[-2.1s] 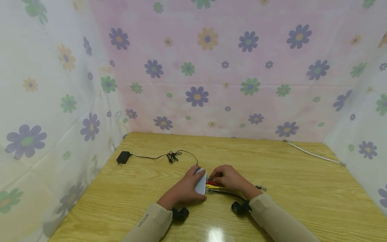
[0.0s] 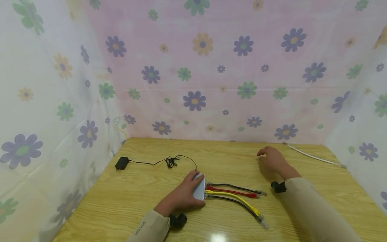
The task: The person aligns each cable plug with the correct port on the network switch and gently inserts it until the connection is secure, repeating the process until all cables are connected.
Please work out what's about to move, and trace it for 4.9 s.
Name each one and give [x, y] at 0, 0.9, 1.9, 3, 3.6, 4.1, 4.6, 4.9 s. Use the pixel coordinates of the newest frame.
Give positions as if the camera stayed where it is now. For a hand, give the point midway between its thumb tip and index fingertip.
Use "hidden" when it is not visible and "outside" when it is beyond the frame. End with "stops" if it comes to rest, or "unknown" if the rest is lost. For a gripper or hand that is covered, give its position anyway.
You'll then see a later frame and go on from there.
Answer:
white network cable: [314, 157] [314, 157] [315, 159] [313, 169] [306, 169] [298, 170] [293, 174] [291, 179]
right hand: [254, 157] [279, 148] [285, 151] [278, 160] [270, 161] [263, 161] [254, 162] [248, 163]

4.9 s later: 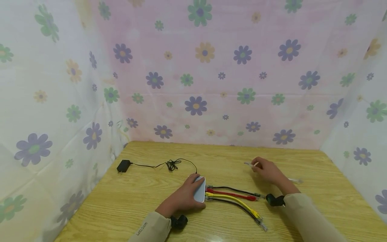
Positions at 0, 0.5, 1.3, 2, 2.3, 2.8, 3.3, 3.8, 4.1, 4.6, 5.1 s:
white network cable: [289, 179] [282, 183] [254, 175] [244, 176] [242, 177] [240, 178] [237, 180] [236, 181] stops
right hand: [247, 166] [238, 169] [229, 169] [219, 173] [217, 175] [214, 178] [212, 181] [210, 183] stops

